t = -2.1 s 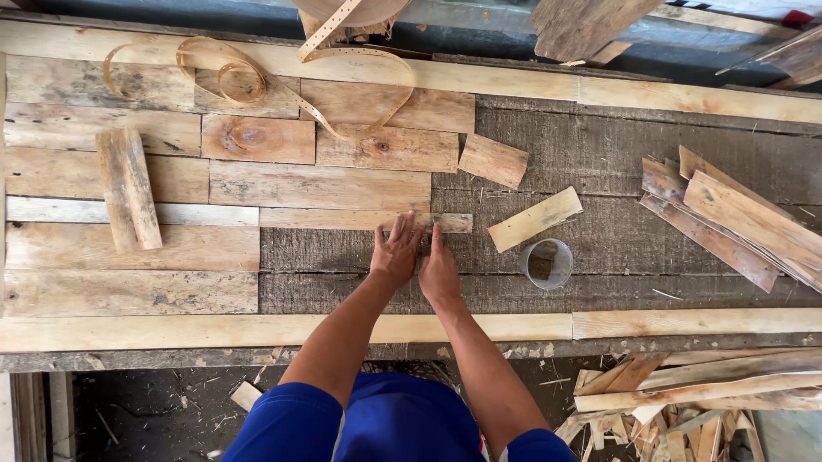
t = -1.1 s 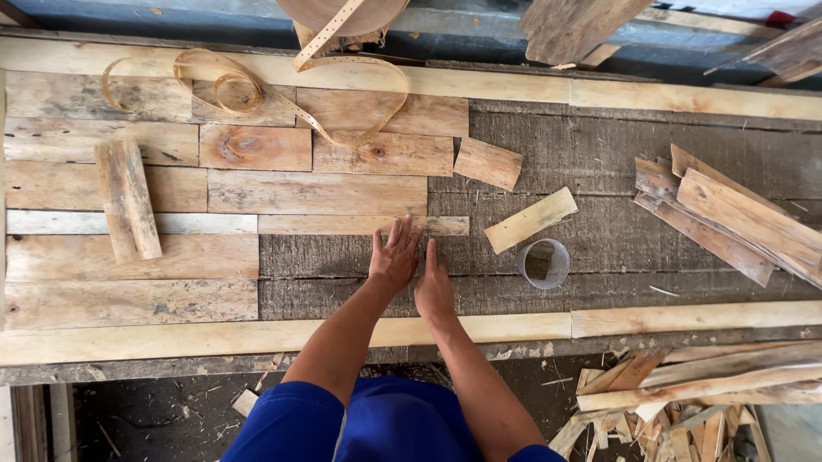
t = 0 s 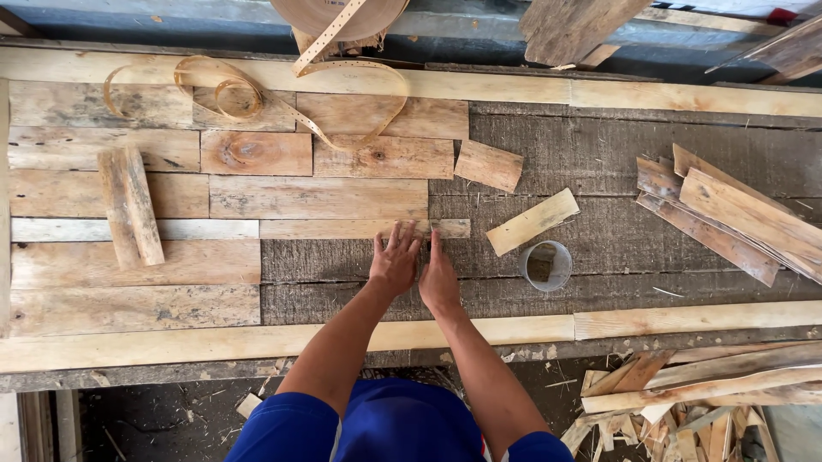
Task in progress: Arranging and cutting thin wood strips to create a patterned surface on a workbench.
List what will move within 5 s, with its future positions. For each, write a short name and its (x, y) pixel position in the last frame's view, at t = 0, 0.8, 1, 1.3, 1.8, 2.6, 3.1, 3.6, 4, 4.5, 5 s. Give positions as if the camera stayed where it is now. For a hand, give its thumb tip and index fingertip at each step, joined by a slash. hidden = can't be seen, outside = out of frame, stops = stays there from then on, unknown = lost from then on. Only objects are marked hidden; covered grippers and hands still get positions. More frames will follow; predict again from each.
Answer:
right hand: (426, 263)/(439, 230) (421, 270)/(437, 238) (424, 279)/(437, 244) (430, 285)/(445, 251) (430, 264)/(440, 232) (426, 260)/(440, 229) (424, 261)/(440, 229) (422, 262)/(439, 229) (426, 261)/(441, 228) (425, 258)/(440, 229) (424, 275)/(439, 241)

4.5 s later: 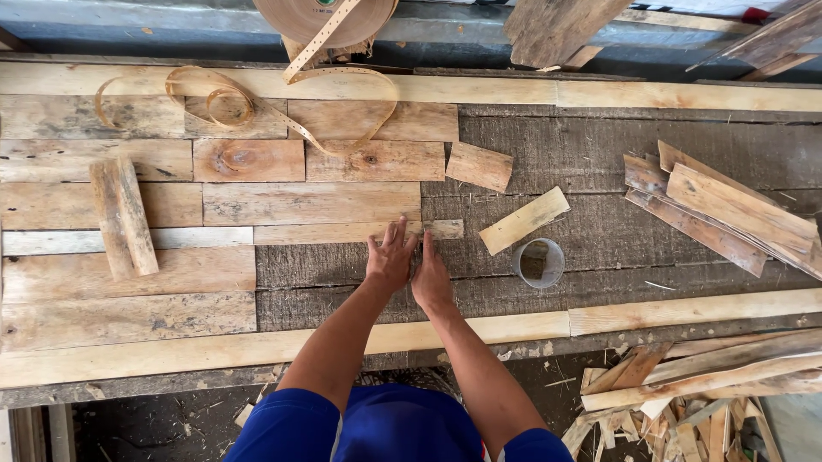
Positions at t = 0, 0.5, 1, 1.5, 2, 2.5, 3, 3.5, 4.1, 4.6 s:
red utility knife: hidden (417, 263) (424, 258) (420, 253) (428, 276) (433, 290) stops
small wood offcut: (444, 228) (444, 228) (444, 228) (444, 228) (444, 228) (440, 230) (438, 215) (417, 214) (441, 197) (491, 161)
left hand: (411, 266)/(414, 235) (402, 263)/(414, 236) (404, 264)/(417, 231) (407, 264)/(415, 231) (403, 263)/(414, 235) (399, 261)/(414, 235) (400, 260)/(414, 237) (396, 259)/(416, 231) (411, 243)/(407, 226) (438, 213)/(427, 199)
right hand: (419, 261)/(432, 231) (419, 278)/(432, 243) (424, 273)/(435, 240) (421, 263)/(433, 230) (426, 295)/(438, 264) (444, 240)/(449, 214) (445, 226)/(451, 220) (419, 225)/(429, 214) (436, 211)/(438, 209) (484, 177)/(485, 173)

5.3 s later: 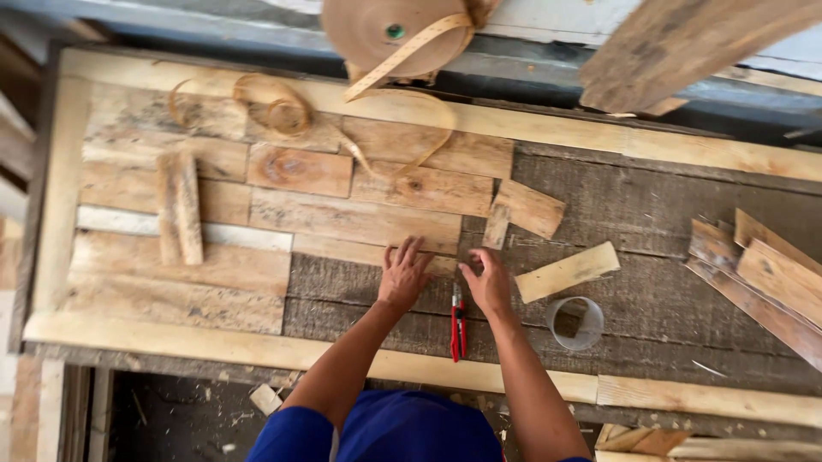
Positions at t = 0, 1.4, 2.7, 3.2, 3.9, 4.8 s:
small wood offcut: (496, 226) (496, 226) (567, 224) (476, 193) (479, 166) hidden
short wide veneer piece: (530, 208) (530, 208) (539, 211) (444, 192) (433, 162) (436, 160)
left hand: (432, 276)/(431, 253) (428, 273)/(423, 247) (433, 247)/(424, 231) (434, 195)/(433, 204) (420, 166)/(417, 169) (419, 244)/(417, 233)
right hand: (462, 265)/(473, 252) (478, 256)/(497, 242) (568, 230)/(577, 233) (478, 201)/(485, 193) (481, 162)/(484, 163) (489, 220)/(485, 218)

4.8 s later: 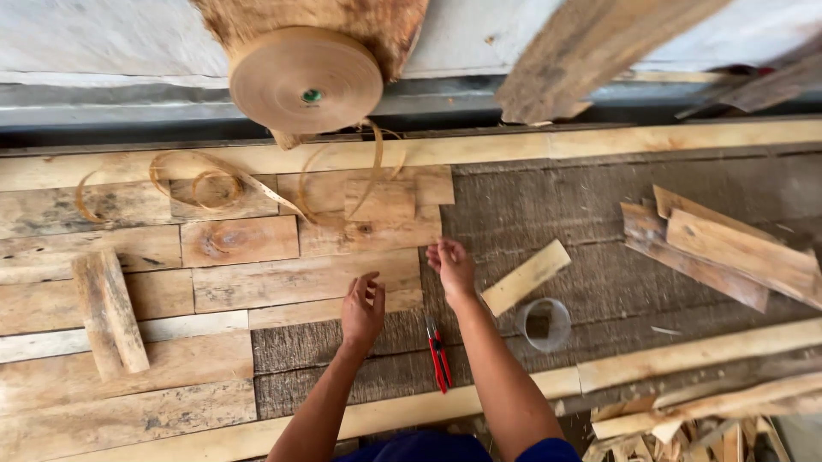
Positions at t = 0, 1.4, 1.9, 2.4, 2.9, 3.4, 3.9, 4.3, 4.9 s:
red utility knife: (438, 357) (441, 331) (476, 309) (484, 293) (496, 292) (507, 318) stops
clear plastic cup: (545, 325) (551, 313) (548, 306) (545, 293) (555, 303) stops
long orange-brown veneer strip: (742, 252) (742, 252) (742, 252) (742, 252) (742, 252) (742, 252) (742, 252) (741, 236) (768, 219)
left hand: (382, 285)/(377, 274) (444, 339)/(432, 326) (474, 319)/(464, 310) (480, 303)/(472, 293) (497, 301)/(489, 288) (596, 287)/(588, 284) (654, 265)/(639, 261) (680, 242)/(666, 237) (680, 228)/(656, 216)
right hand: (443, 242)/(438, 240) (545, 316)/(538, 305) (534, 310)/(527, 303) (534, 300)/(526, 295) (560, 299)/(547, 295) (587, 286)/(584, 279) (688, 263)/(699, 245) (712, 251)/(716, 226) (742, 212)/(736, 206)

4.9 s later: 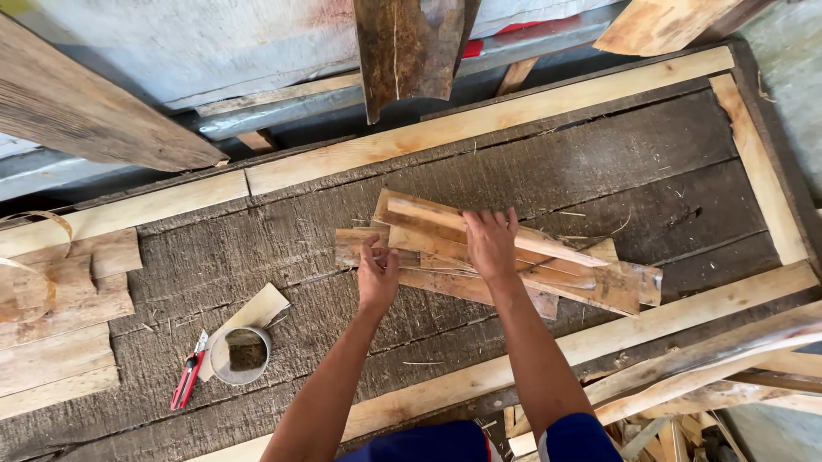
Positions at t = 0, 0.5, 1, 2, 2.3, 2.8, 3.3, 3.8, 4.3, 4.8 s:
long orange-brown veneer strip: (495, 231) (478, 242) (478, 251) (470, 249) (473, 246) (444, 251) (352, 277) (251, 286) (145, 286) (141, 283)
bunch of long veneer strips: (514, 264) (516, 265) (510, 262) (503, 263) (503, 260) (490, 272) (421, 291) (331, 290) (184, 280) (170, 270)
left hand: (394, 251)/(376, 238) (392, 249)/(372, 237) (390, 246)/(378, 237) (390, 260)/(397, 269) (390, 259)/(396, 270) (401, 259)/(405, 265) (316, 285)/(321, 280) (218, 298)/(232, 291) (105, 314)/(115, 311) (98, 314)/(110, 314)
right hand: (467, 224)/(463, 217) (439, 222)/(443, 197) (435, 282)/(433, 209) (436, 277)/(431, 212) (439, 273)/(434, 209) (405, 285)/(407, 211) (361, 322)/(340, 246) (273, 322)/(228, 258) (134, 322)/(69, 267) (138, 317)/(83, 263)

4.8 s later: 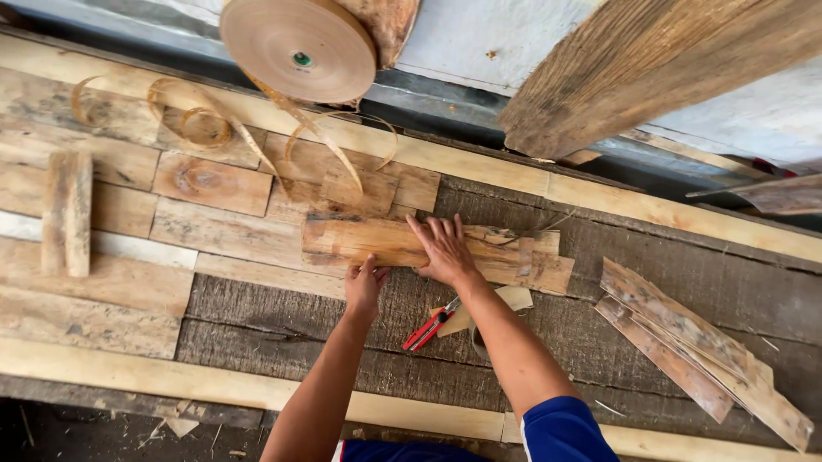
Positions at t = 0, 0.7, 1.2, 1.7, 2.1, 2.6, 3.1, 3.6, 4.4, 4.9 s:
pale yellow veneer strip: (482, 308) (482, 308) (482, 308) (482, 308) (482, 308) (482, 308) (482, 308) (489, 298) (489, 297) (480, 282)
clear plastic cup: (480, 341) (480, 341) (480, 341) (480, 341) (501, 335) (518, 317) (575, 337) stops
long orange-brown veneer strip: (417, 245) (421, 243) (416, 270) (414, 364) (421, 365) (438, 364) (440, 361) (429, 355) (423, 352) (417, 336)
left hand: (370, 256)/(373, 258) (377, 262)/(381, 271) (401, 297)/(394, 287) (397, 382)/(403, 330) (406, 379)/(416, 337) (423, 383)/(434, 332) (426, 379)/(435, 331) (413, 371)/(423, 327) (407, 372)/(412, 323) (407, 356)/(407, 307)
right hand: (420, 277)/(411, 215) (431, 275)/(441, 221) (428, 302)/(445, 245) (431, 392)/(438, 339) (501, 341)/(515, 323) (544, 332)/(546, 323) (566, 337)/(584, 328) (490, 316)/(481, 286) (482, 307)/(486, 285) (468, 303)/(481, 262)

